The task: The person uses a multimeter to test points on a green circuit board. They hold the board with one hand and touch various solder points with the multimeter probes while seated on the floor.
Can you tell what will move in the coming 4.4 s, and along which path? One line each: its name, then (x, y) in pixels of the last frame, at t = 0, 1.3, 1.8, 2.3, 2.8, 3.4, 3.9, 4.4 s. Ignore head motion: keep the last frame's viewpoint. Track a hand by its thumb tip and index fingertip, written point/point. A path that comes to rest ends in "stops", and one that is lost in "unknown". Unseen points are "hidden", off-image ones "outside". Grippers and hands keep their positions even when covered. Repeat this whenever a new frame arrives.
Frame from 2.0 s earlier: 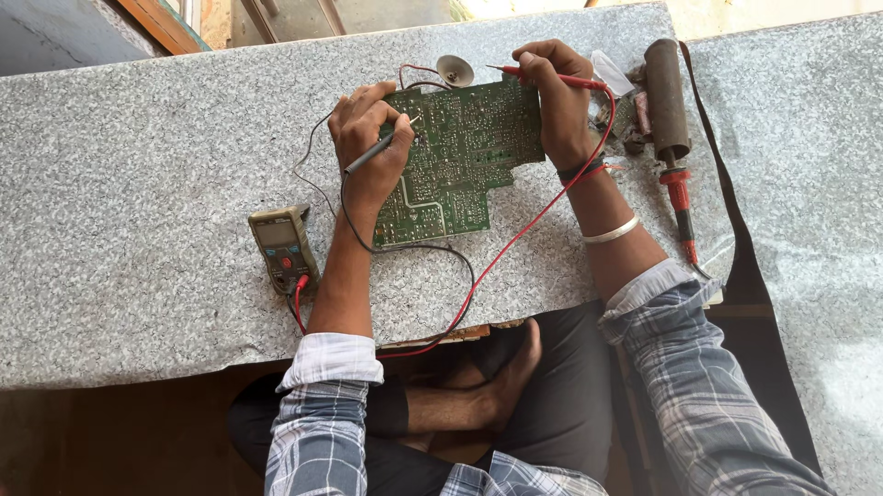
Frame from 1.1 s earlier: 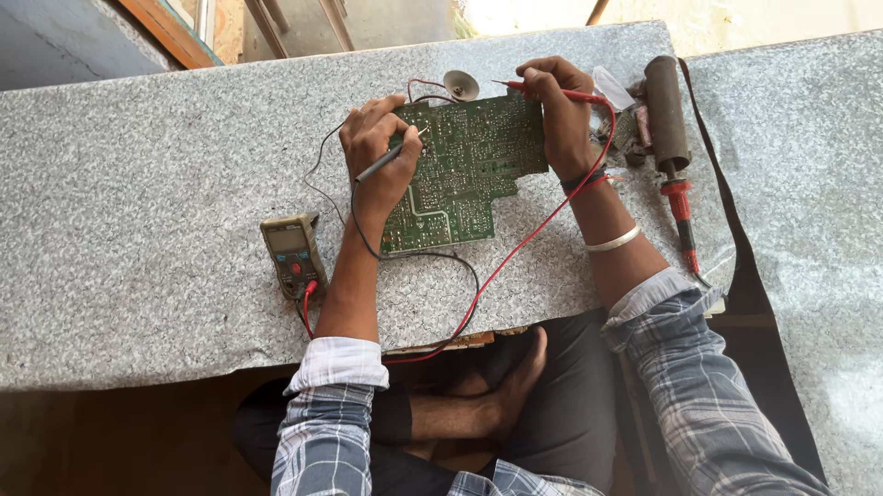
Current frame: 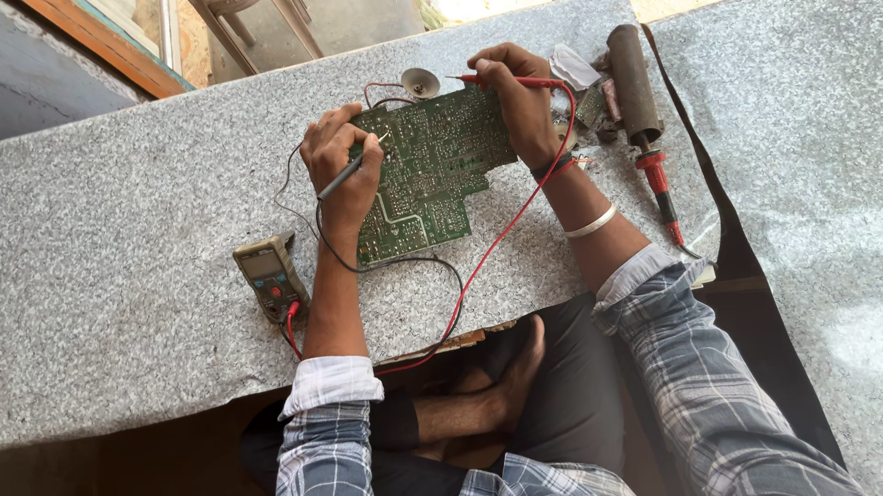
green circuit board: (429, 167) (433, 165) (425, 167) (435, 159) (449, 154) (453, 149) stops
red multimeter probe: (520, 81) (511, 89) (479, 107) (480, 95) (546, 79) stops
gray-black multimeter probe: (348, 171) (361, 167) (355, 169) (365, 161) (375, 159) (375, 153) stops
left hand: (372, 142)/(371, 147) (383, 138)/(382, 147) (377, 141)/(377, 149) (387, 132)/(387, 141) (398, 129)/(396, 136) (401, 123)/(398, 131) (398, 119)/(397, 127) (394, 121)/(393, 130)
right hand: (482, 64)/(469, 67) (476, 77)/(468, 79) (449, 111)/(452, 110) (457, 103)/(454, 98) (531, 78)/(523, 88) (530, 69)/(540, 89) (529, 58)/(537, 78) (530, 61)/(533, 80)

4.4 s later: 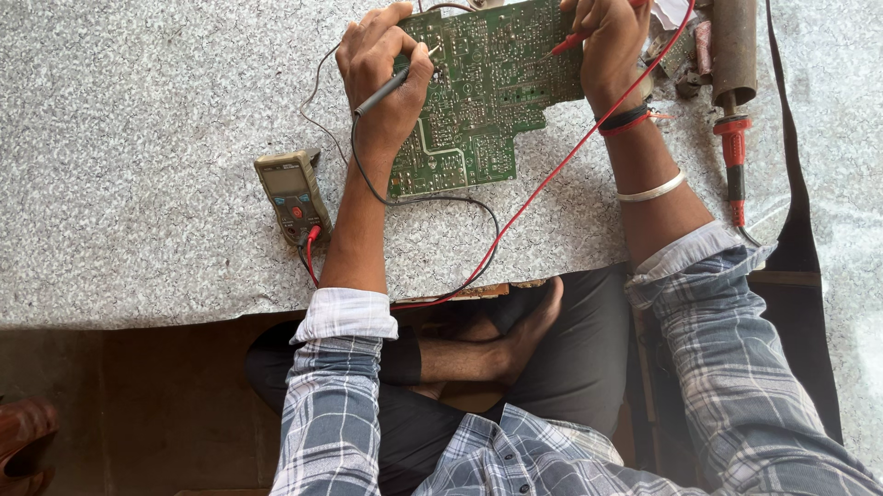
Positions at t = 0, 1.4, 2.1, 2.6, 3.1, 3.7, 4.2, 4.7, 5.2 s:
green circuit board: (477, 92) (464, 103) (465, 102) (464, 103) (464, 104) (463, 105) (461, 106) (454, 104) (433, 113)
red multimeter probe: (607, 22) (581, 24) (577, 23) (562, 35) (572, 35) (613, 19) (588, 16) (565, 12) (547, 23)
gray-black multimeter probe: (389, 85) (380, 94) (382, 92) (382, 94) (380, 94) (378, 96) (371, 98) (365, 99) (344, 105)
left hand: (422, 53)/(419, 65) (412, 62)/(410, 72) (410, 60)/(409, 72) (413, 63)/(408, 74) (412, 65)/(408, 74) (410, 66)/(406, 75) (404, 66)/(401, 76) (396, 64)/(393, 71) (382, 73)/(381, 81)
right hand: (590, 3)/(589, 27) outside/(530, 22) outside/(527, 33) (533, 25)/(514, 32) (542, 25)/(522, 35) outside/(592, 19) unknown

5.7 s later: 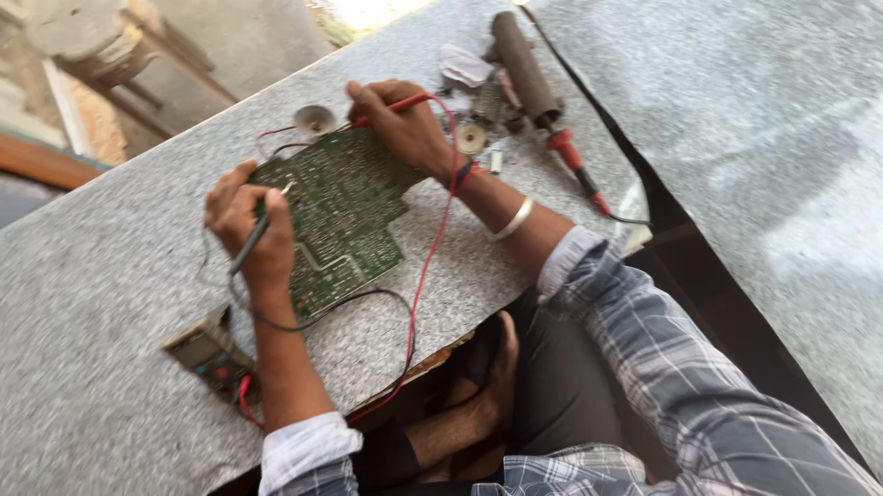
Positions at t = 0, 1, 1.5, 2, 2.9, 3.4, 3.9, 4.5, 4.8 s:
green circuit board: (337, 211) (361, 189) (357, 188) (358, 192) (362, 194) stops
red multimeter probe: (390, 107) (414, 87) (424, 75) (437, 81) (466, 79) (463, 78) (463, 80) (474, 77) (477, 74)
gray-black multimeter probe: (255, 237) (281, 208) (280, 210) (280, 217) (280, 223) stops
left hand: (275, 194)/(273, 202) (297, 174)/(295, 179) (296, 177)/(296, 181) (295, 182)/(295, 188) stops
right hand: (354, 88)/(352, 119) (370, 65)/(372, 95) (401, 45)/(379, 58) (403, 61)/(392, 59) (432, 67)/(423, 83) (429, 67)/(421, 85) (429, 71)/(424, 87) (435, 67)/(431, 89) (441, 58)/(440, 83)

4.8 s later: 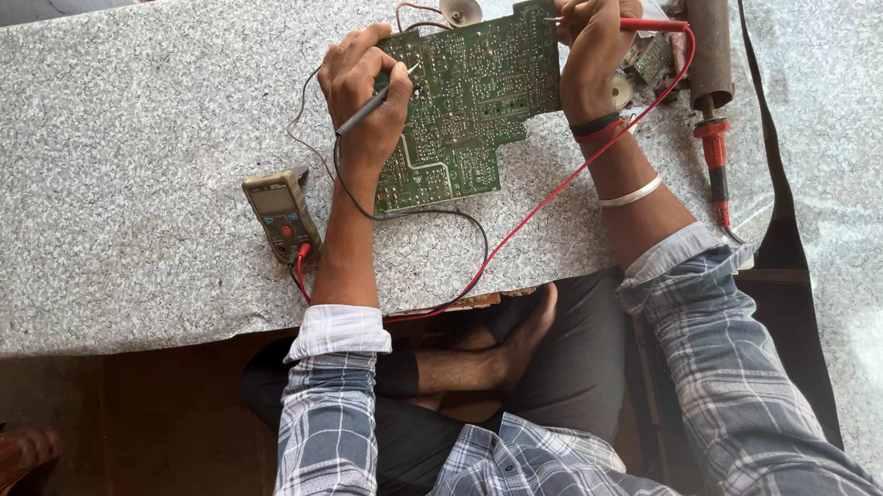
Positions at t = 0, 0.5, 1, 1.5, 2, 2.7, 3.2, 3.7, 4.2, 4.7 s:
red multimeter probe: (628, 23) (630, 23) (625, 16) (623, 16) (624, 16) (600, 19) (590, 13) stops
gray-black multimeter probe: (368, 107) (370, 108) (373, 104) (372, 104) (373, 103) (365, 106) (376, 97) stops
right hand: outside/(584, 19) outside/(584, 12) outside/(578, 18) outside/(575, 14) outside/(573, 5) outside/(550, 11) (539, 7)/(532, 25) (544, 5)/(531, 18) stops

